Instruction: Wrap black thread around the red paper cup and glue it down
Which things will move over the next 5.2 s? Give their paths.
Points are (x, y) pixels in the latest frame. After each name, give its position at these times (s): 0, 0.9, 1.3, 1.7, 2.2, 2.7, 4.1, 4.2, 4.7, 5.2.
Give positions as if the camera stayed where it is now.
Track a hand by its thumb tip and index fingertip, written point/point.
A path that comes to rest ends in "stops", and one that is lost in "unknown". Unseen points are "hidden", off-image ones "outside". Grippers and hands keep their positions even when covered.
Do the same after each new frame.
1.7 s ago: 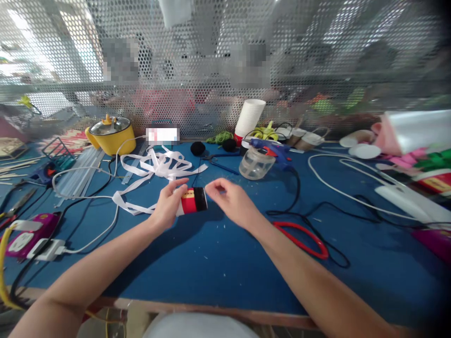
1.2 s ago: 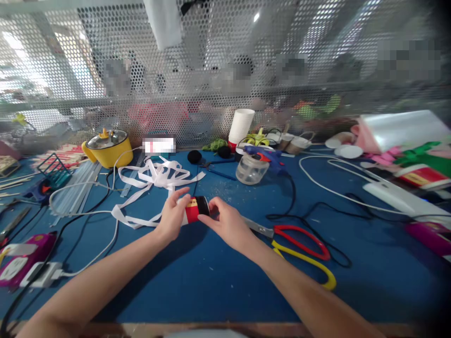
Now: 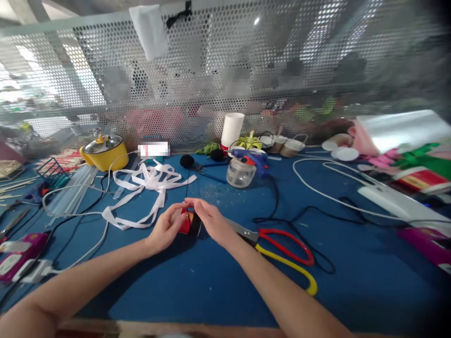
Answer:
blue hot glue gun: (253, 159) (253, 159) (254, 158) (256, 158) (231, 183) (219, 211) (217, 221) (217, 218) (219, 216) (220, 215)
left hand: (186, 213)/(190, 206) (186, 214)/(184, 216) (186, 216)/(186, 219) (185, 216)/(186, 218) (183, 207)/(184, 209) (180, 207)/(181, 208) (181, 206)/(182, 208) (181, 208)/(182, 209) (181, 210)/(183, 211) (182, 212)/(184, 212)
right hand: (194, 198)/(183, 199) (201, 190)/(195, 201) (253, 151)/(260, 160) (249, 159)/(253, 163) (224, 197)/(222, 201) (212, 223)/(222, 233) (210, 230)/(217, 238) (211, 229)/(216, 235) (212, 227)/(215, 233) (214, 226)/(225, 237)

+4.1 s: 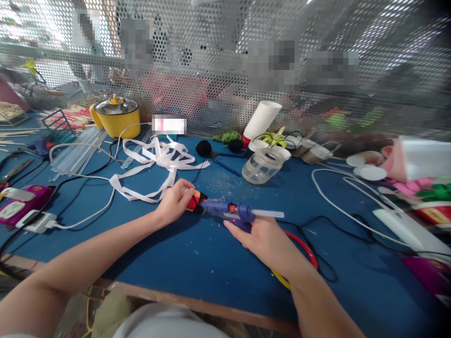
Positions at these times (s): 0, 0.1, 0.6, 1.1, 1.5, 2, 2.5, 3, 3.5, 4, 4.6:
blue hot glue gun: (233, 211) (233, 208) (235, 207) (237, 206) (238, 206) (235, 208) (232, 212) (237, 204) (235, 201) (234, 201) (237, 206)
right hand: (225, 220)/(230, 228) (226, 218)/(229, 225) (228, 217)/(229, 223) (229, 215)/(239, 229) (229, 215)/(239, 229) (229, 216)/(229, 223) (229, 220)/(230, 227) (230, 213)/(238, 227) (228, 209)/(236, 221) (228, 211)/(236, 224) (231, 215)/(241, 230)

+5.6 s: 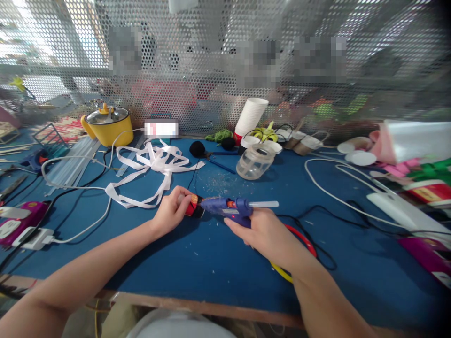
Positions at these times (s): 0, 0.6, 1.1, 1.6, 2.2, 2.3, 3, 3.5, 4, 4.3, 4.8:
red paper cup wrapped in black thread: (193, 206) (195, 207) (194, 207) (194, 206) (194, 206) (194, 207) (194, 207) (196, 215) stops
blue hot glue gun: (230, 207) (227, 200) (230, 195) (281, 149) (272, 150) stops
black thread strand: (193, 179) (194, 179) (194, 180) (192, 180) (193, 180) (193, 180) (201, 187) (209, 191) (207, 195) (205, 191) (200, 186)
left hand: (190, 197)/(190, 198) (190, 199)/(191, 199) (189, 200)/(190, 198) (189, 200)/(191, 198) (190, 200)/(191, 196) (190, 200)/(191, 195) (190, 200)/(190, 184) (193, 205)/(194, 191) (191, 210)/(193, 195) stops
right hand: (227, 216)/(231, 225) (223, 209)/(227, 217) (224, 206)/(229, 209) (264, 153)/(266, 162) (279, 146)/(283, 160) (274, 149)/(276, 156) (201, 179)/(204, 185) (211, 178)/(215, 184) (207, 184)/(210, 190) (203, 188)/(207, 194) (195, 196)/(199, 202)

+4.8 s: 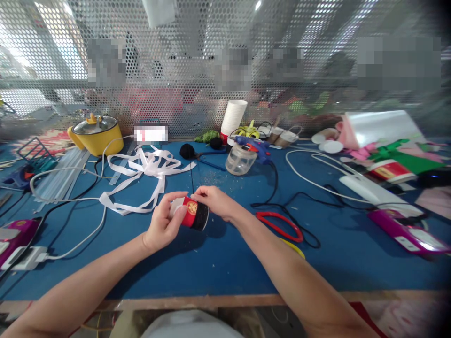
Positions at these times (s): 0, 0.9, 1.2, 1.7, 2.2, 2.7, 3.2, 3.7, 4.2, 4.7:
red paper cup wrapped in black thread: (191, 213) (184, 199) (185, 201) (193, 213) (192, 217) (190, 212) (189, 212) (187, 208) stops
blue hot glue gun: (254, 146) (254, 146) (254, 146) (254, 146) (254, 146) (255, 148) (264, 140) (231, 189) (221, 200) (222, 203)
black thread strand: (193, 186) (188, 176) (189, 178) (193, 185) (187, 187) (185, 184) stops
left hand: (184, 209)/(186, 197) (180, 198)/(178, 184) (182, 193)/(182, 183) (189, 205)/(196, 202) (190, 205)/(193, 207) (188, 205)/(191, 206) (187, 203)/(190, 204) (183, 197)/(187, 200) stops
right hand: (190, 196)/(194, 202) (194, 187)/(201, 198) (194, 200)/(203, 205) (204, 188)/(195, 190) (219, 177)/(213, 181) (253, 146)/(252, 154) (249, 155)/(250, 149) (220, 198)/(226, 211) (214, 211)/(224, 224) (215, 213)/(225, 227)

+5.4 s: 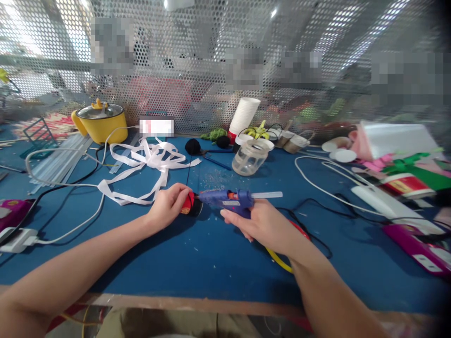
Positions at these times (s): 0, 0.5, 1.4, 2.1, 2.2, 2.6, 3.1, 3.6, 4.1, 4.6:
blue hot glue gun: (230, 200) (230, 203) (229, 206) (229, 209) (229, 209) (228, 209) (231, 202) (231, 197) stops
right hand: (220, 209)/(230, 226) (222, 212)/(240, 232) (222, 214)/(228, 225) (223, 217)/(228, 226) (223, 217)/(230, 227) (223, 219)/(229, 228) (223, 211)/(238, 228) (222, 207)/(233, 226) stops

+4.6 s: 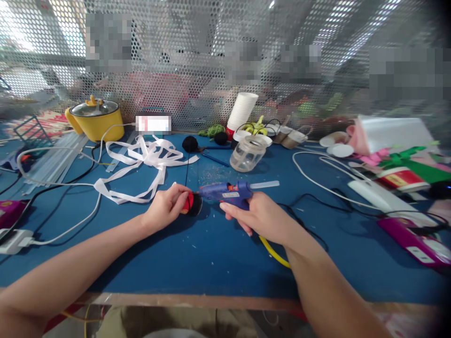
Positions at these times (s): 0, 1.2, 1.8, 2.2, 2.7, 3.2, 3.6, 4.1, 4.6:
blue hot glue gun: (229, 192) (229, 195) (228, 202) (229, 202) (233, 192) (271, 136) (263, 140) stops
black thread strand: (187, 174) (187, 173) (186, 173) (186, 173) (186, 173) (186, 173) (186, 173) (187, 175) (203, 187)
right hand: (219, 203)/(230, 219) (220, 206)/(232, 224) (221, 214)/(237, 232) (220, 211)/(237, 229) (223, 205)/(245, 224) (258, 140)/(261, 146) (267, 131)/(261, 150) (197, 173)/(202, 184) (204, 173)/(201, 181)

